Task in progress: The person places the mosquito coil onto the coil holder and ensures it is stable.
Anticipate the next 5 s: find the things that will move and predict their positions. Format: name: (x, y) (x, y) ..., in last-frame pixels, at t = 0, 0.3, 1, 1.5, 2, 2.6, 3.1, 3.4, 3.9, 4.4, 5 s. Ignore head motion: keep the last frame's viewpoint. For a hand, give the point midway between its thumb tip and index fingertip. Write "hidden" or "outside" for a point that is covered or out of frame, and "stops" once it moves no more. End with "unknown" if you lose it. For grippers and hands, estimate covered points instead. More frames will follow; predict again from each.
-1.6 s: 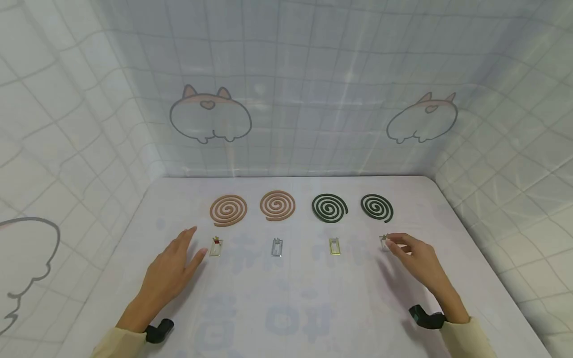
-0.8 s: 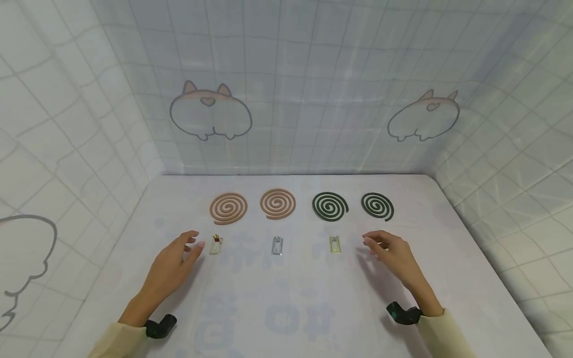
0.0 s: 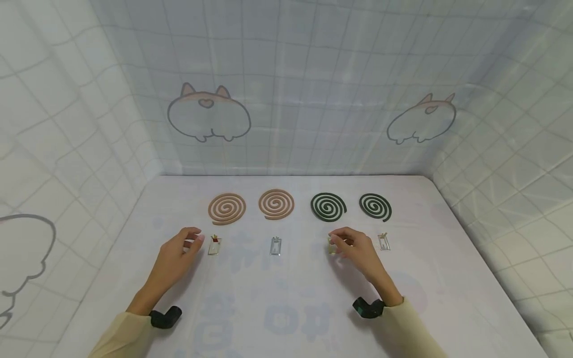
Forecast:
left hand: (191, 235) (190, 233) (189, 229) (191, 226) (192, 220) (194, 214) (196, 209) stops
right hand: (323, 238) (310, 235) (278, 231) (259, 229) (245, 231) (235, 227) (224, 224) (221, 220) (220, 215) (224, 210) (228, 208)

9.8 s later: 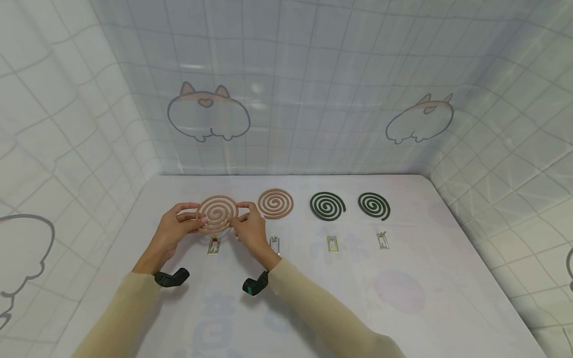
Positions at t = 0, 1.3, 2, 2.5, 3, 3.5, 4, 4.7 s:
tan spiral mosquito coil: (218, 214) (214, 225) (213, 230) (213, 233) (213, 235) stops
left hand: (192, 213) (189, 225) (189, 228) (189, 232) (191, 233) (193, 235) stops
right hand: (223, 211) (218, 223) (217, 229) (217, 233) (217, 235) (216, 235) (216, 236) (210, 237)

